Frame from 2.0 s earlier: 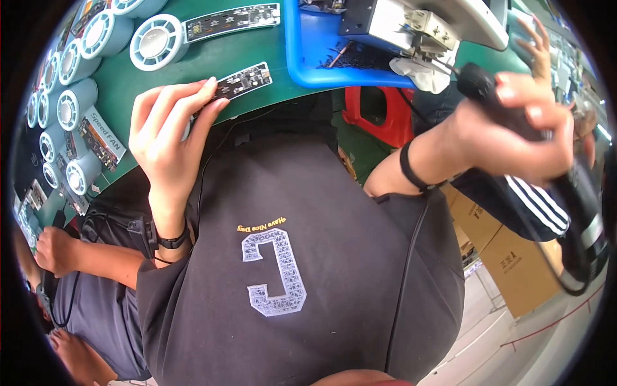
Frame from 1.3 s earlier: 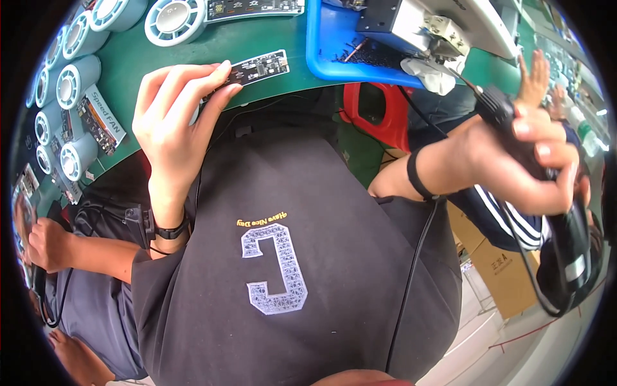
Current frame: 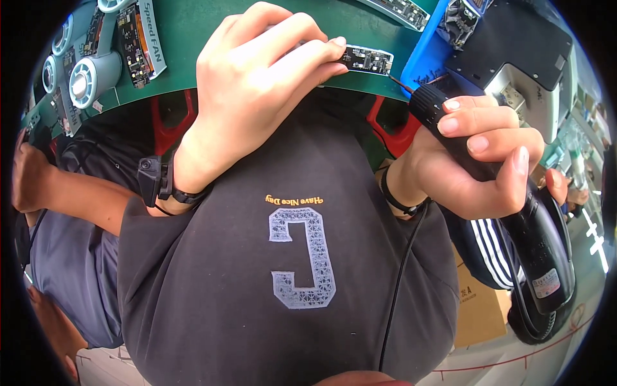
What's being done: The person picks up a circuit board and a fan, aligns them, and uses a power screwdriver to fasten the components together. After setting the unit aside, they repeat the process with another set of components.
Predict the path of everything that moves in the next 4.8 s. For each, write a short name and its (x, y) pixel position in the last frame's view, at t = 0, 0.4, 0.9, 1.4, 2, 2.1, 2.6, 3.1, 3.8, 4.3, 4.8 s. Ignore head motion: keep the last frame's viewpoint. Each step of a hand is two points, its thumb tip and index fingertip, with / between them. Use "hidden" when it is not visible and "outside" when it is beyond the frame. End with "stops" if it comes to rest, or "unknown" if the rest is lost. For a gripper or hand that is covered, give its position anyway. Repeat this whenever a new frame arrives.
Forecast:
black power screwdriver: (501, 183) (500, 188) (511, 171) (507, 171) (491, 186) (488, 186) (493, 180) (551, 227) (505, 224) (488, 175) (478, 170)
light blue fan with circuit board: (333, 56) (334, 58) (336, 58) (333, 60) (335, 57) (333, 58) (336, 60) (310, 56) (332, 56) stops
left hand: (338, 67)/(346, 45) (338, 64)/(347, 45) (337, 68)/(348, 48) (335, 68)/(345, 48) (342, 44)/(337, 41) (349, 44)/(343, 42) (329, 48)/(332, 41) (307, 61)/(292, 15) (335, 63)/(318, 12) (331, 65)/(319, 14) (331, 65)/(325, 16)
right hand: (528, 167)/(566, 152) (528, 175)/(568, 153) (534, 155)/(560, 128) (531, 151)/(559, 126) (501, 167)/(547, 167) (499, 166)/(545, 164) (498, 155)/(538, 147) (567, 217)/(553, 202) (547, 252)/(562, 229) (529, 159)/(583, 120) (502, 131)/(578, 113)

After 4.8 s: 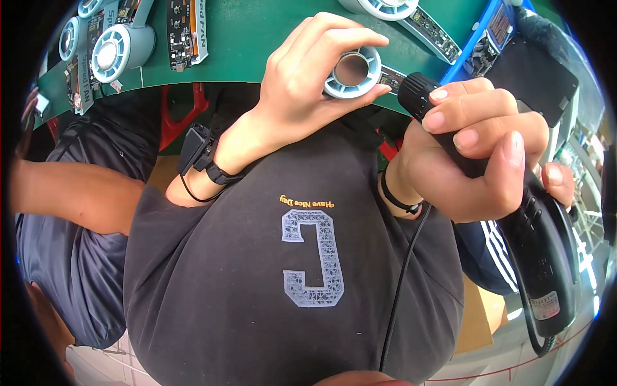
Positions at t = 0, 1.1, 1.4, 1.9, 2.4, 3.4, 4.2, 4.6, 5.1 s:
black power screwdriver: (503, 188) (549, 228) (552, 210) (496, 224) (487, 213) (498, 268) (493, 184) (476, 140) (523, 260)
light blue fan with circuit board: (378, 75) (375, 76) (375, 76) (386, 88) (374, 88) (435, 65) hidden hidden hidden
light blue fan with circuit board: (411, 16) (411, 16) (411, 16) (411, 16) (411, 16) (430, 20) hidden hidden hidden
light blue fan with circuit board: hidden hidden hidden hidden hidden outside outside outside (371, 57)
left hand: (369, 81)/(379, 38) (356, 82)/(367, 37) (355, 78)/(366, 34) (378, 72)/(393, 45) (374, 68)/(396, 40) (383, 44)/(399, 28) unknown
right hand: (521, 163)/(571, 155) (561, 216)/(557, 208) (558, 198)/(565, 192) (517, 225)/(566, 215) (491, 181)/(552, 187) (510, 256)/(528, 251) (472, 161)/(493, 146) (436, 96)/(503, 92) (523, 285)/(551, 259)

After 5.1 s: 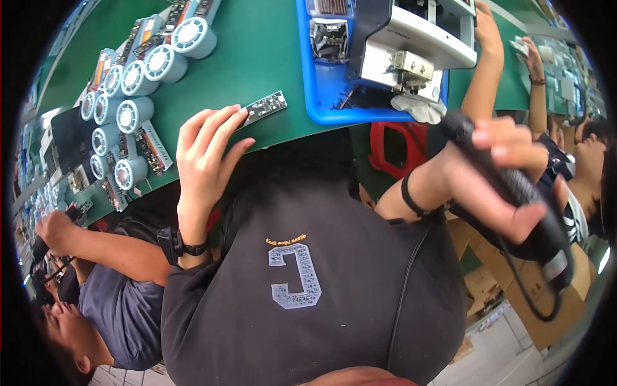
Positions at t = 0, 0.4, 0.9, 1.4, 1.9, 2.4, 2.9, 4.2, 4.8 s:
black power screwdriver: (516, 193) (514, 112) (350, 117) (324, 95) (336, 89) (512, 129) (416, 152) (482, 145) (491, 97)
left hand: (241, 134)/(243, 115) (246, 126)/(247, 111) (253, 122)/(250, 108) (251, 123)/(248, 107) (253, 124)/(251, 109) (249, 127)/(251, 107) stops
right hand: (540, 226)/(559, 158) (520, 106)/(494, 65) (388, 109)/(356, 69) (307, 64)/(330, 19) (323, 67)/(321, 36) (523, 100)/(496, 102) (451, 127)/(467, 83) (496, 119)/(506, 96) (501, 82)/(495, 75)

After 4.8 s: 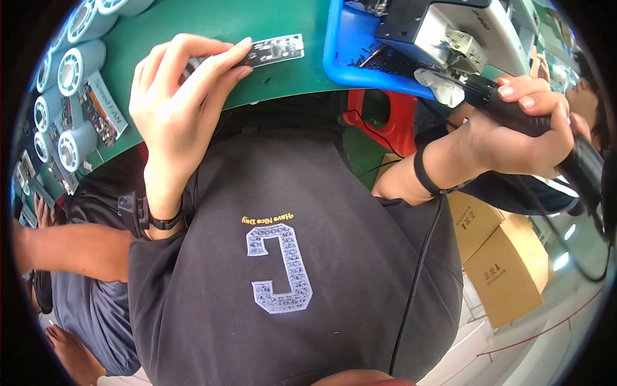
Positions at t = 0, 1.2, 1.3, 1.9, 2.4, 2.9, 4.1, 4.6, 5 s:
black power screwdriver: (550, 135) (412, 129) (410, 129) (461, 215) (460, 217) (482, 206) (496, 191) (261, 67) (206, 57)
light blue fan with circuit board: (236, 56) (234, 61) (230, 64) (213, 67) (213, 67) (213, 67) (216, 64) (195, 67) (194, 64)
left hand: (238, 70)/(248, 45) (256, 37)/(247, 27) (249, 51)/(233, 52) (266, 104)/(270, 103) (265, 79)/(257, 81) (373, 36)/(395, 33) (251, 50)/(232, 14) (216, 63)/(174, 22) (225, 47)/(178, 32)
right hand: (565, 132)/(559, 119) (398, 72)/(458, 31) (393, 71)/(448, 29) (474, 209)/(531, 186) (449, 189)/(504, 170) (485, 181)/(519, 167) (566, 179)/(516, 148) outside unknown

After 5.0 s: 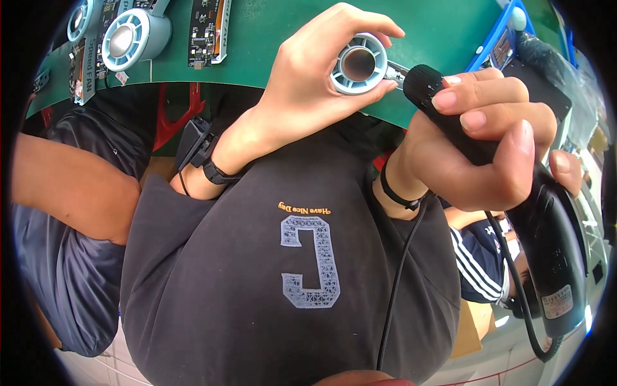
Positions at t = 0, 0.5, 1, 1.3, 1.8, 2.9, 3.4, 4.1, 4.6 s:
black power screwdriver: (521, 179) (524, 189) (530, 241) (538, 219) (506, 229) (518, 235) (512, 254) (535, 229) (511, 251)
light blue fan with circuit board: (384, 69) (385, 68) (365, 69) (361, 68) (386, 81) (386, 76) (377, 21) stops
light blue fan with circuit board: hidden hidden hidden hidden hidden outside outside (534, 87) (411, 122)
left hand: (399, 71)/(416, 46) (389, 79)/(401, 35) (364, 75)/(377, 45) (359, 73)/(370, 39) (394, 86)/(404, 59) (373, 67)/(394, 47) outside (528, 52)/(558, 50) (370, 100)/(388, 85)
right hand: (534, 150)/(572, 135) (514, 139)/(492, 106) (543, 233)/(536, 220) (548, 207)/(550, 194) (536, 238)/(549, 212) (508, 189)/(545, 193) (528, 241)/(537, 236) (542, 202)/(551, 209) (530, 242)/(533, 233)

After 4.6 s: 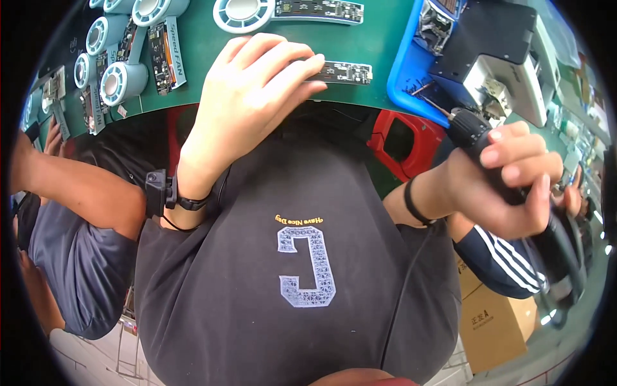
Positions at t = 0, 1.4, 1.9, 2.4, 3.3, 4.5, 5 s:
black power screwdriver: (525, 203) (488, 118) (554, 205) (547, 184) (466, 145) (555, 175) (490, 176)
light blue fan with circuit board: (308, 70) (310, 62) (321, 66) (326, 67) (297, 62) (349, 73) (305, 71)
left hand: (311, 80)/(316, 58) (311, 78)/(320, 59) (304, 79)/(315, 60) (307, 77)/(312, 57) (318, 80)/(323, 57) (323, 84)/(338, 63) (329, 82)/(314, 38)
right hand: (549, 183)/(547, 165) (451, 68)/(476, 48) (571, 181)/(559, 175) (556, 158)/(572, 156) (456, 104)/(504, 83) (564, 152)/(547, 157) (536, 174)/(559, 145)

